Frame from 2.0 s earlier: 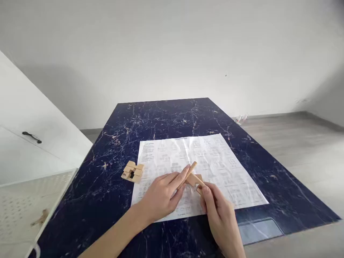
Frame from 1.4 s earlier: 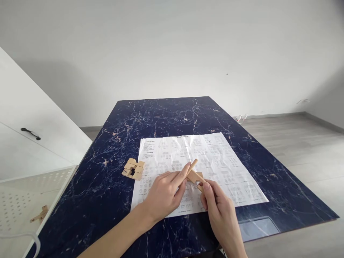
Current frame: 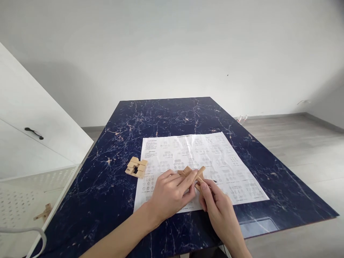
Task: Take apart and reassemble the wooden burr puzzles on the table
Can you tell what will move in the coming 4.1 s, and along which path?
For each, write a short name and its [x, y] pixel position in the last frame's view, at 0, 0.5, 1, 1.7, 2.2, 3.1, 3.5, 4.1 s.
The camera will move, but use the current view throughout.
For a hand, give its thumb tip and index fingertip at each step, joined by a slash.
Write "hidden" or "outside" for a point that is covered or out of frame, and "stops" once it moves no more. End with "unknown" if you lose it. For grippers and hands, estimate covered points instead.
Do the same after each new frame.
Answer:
left hand: [191, 180]/[199, 170] [192, 181]/[197, 169] [191, 181]/[196, 164] [192, 182]/[194, 165] [192, 182]/[195, 164] [191, 181]/[196, 163] [190, 180]/[196, 163] [193, 190]/[187, 160]
right hand: [202, 184]/[195, 188] [201, 184]/[193, 186] [199, 186]/[193, 187] [199, 187]/[193, 189] [199, 187]/[194, 190] [200, 187]/[194, 186] [200, 188]/[194, 185] [210, 181]/[217, 208]

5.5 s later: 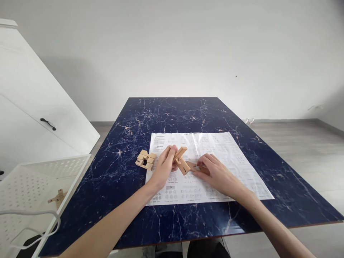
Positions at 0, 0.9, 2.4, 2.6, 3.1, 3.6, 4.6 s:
darker wooden flat-slat cross puzzle: [181, 161] [186, 160] [181, 162] [181, 162] [183, 161] [182, 163] [231, 129]
left hand: [179, 146]/[176, 159] [182, 149]/[180, 160] [181, 145]/[182, 156] [181, 145]/[183, 155] [181, 145]/[184, 154] [181, 144]/[183, 155] [177, 144]/[178, 149]
right hand: [195, 171]/[199, 170] [192, 148]/[189, 151] [186, 154]/[184, 157] [186, 155]/[184, 158] [185, 153]/[186, 158] [186, 156]/[188, 162] [235, 128]/[240, 131]

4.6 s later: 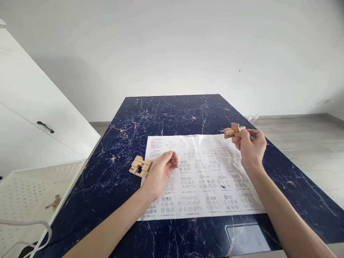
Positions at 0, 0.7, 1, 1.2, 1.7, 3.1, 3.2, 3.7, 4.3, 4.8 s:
darker wooden flat-slat cross puzzle: [234, 133] [227, 140] [230, 139] [232, 138] stops
light wooden notched-block burr puzzle: [140, 167] [140, 167] [140, 167] [140, 167] [140, 167] [181, 168] [181, 170] [178, 173] [176, 168] [175, 160]
left hand: [174, 151]/[175, 157] [174, 153]/[175, 160] [176, 155]/[177, 163] [177, 156]/[177, 163] [185, 173]/[186, 177] [194, 180]/[183, 161] [192, 184]/[183, 164] [179, 194]/[180, 169] [166, 167]/[167, 156] [162, 151]/[167, 155]
right hand: [239, 130]/[245, 134] [203, 148]/[207, 155] [207, 141]/[208, 142] [214, 138]/[216, 140] [203, 146]/[204, 150] [195, 161]/[194, 161] [193, 165]/[191, 162] [191, 170]/[188, 169] [187, 176]/[186, 172] [189, 166]/[190, 165]

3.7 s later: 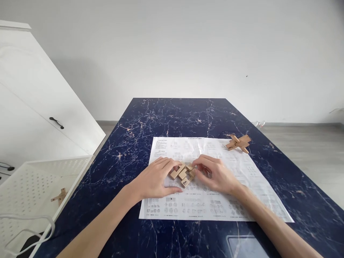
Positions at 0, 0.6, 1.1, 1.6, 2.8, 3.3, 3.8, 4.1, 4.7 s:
light wooden notched-block burr puzzle: [183, 173] [181, 168] [181, 160] [179, 159] [186, 159] [181, 161] [184, 166] [185, 169] [186, 173]
left hand: [184, 193]/[185, 169] [171, 166]/[172, 156] [168, 150]/[173, 155] [165, 147]/[171, 154] [175, 155]/[173, 171] [174, 153]/[176, 157] [187, 175]/[183, 152] [191, 183]/[183, 154] [195, 189]/[193, 167]
right hand: [196, 170]/[193, 169] [192, 176]/[191, 172] [195, 166]/[195, 165] [193, 166]/[194, 166] [201, 159]/[198, 160] [200, 159]/[197, 161] [189, 170]/[189, 168] [189, 173]/[192, 166] [189, 175]/[194, 167]

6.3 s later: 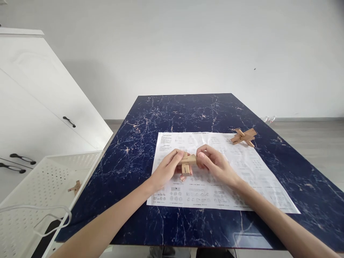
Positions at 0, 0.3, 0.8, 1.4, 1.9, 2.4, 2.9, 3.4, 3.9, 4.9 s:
light wooden notched-block burr puzzle: [187, 164] [179, 156] [175, 151] [184, 158] [184, 157] [187, 162] [187, 163] [190, 167] [186, 161] [188, 164]
left hand: [186, 151]/[188, 161] [177, 144]/[181, 155] [187, 158]/[180, 149] [198, 172]/[189, 152] [197, 170]/[188, 152] [195, 177]/[193, 155] [194, 177]/[193, 155] [195, 180]/[197, 157] [200, 176]/[193, 153] [200, 178]/[193, 156]
right hand: [197, 154]/[198, 159] [190, 163]/[191, 154] [193, 159]/[192, 158] [192, 162]/[188, 161] [197, 161]/[186, 163] [194, 169]/[188, 160] [193, 168]/[185, 157] [189, 175]/[184, 164] [194, 158]/[191, 156] [194, 160]/[197, 167]

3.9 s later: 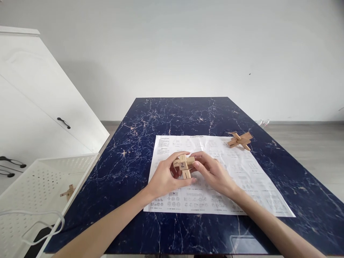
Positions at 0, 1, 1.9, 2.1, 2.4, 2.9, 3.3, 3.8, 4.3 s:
light wooden notched-block burr puzzle: [184, 166] [186, 169] [185, 167] [195, 154] [224, 156] [251, 161] stops
left hand: [198, 181]/[191, 157] [199, 184]/[191, 161] [195, 180]/[190, 153] [191, 175]/[183, 150] [185, 170]/[182, 155] [184, 168]/[184, 161] [184, 189]/[185, 180] [162, 202]/[163, 194] [164, 205]/[164, 197]
right hand: [193, 163]/[189, 161] [193, 165]/[195, 172] [194, 162]/[202, 173] [203, 149]/[209, 163] [232, 151]/[242, 168] [266, 169]/[263, 187] [251, 188]/[249, 203] [253, 194]/[249, 204] [257, 197]/[252, 207]

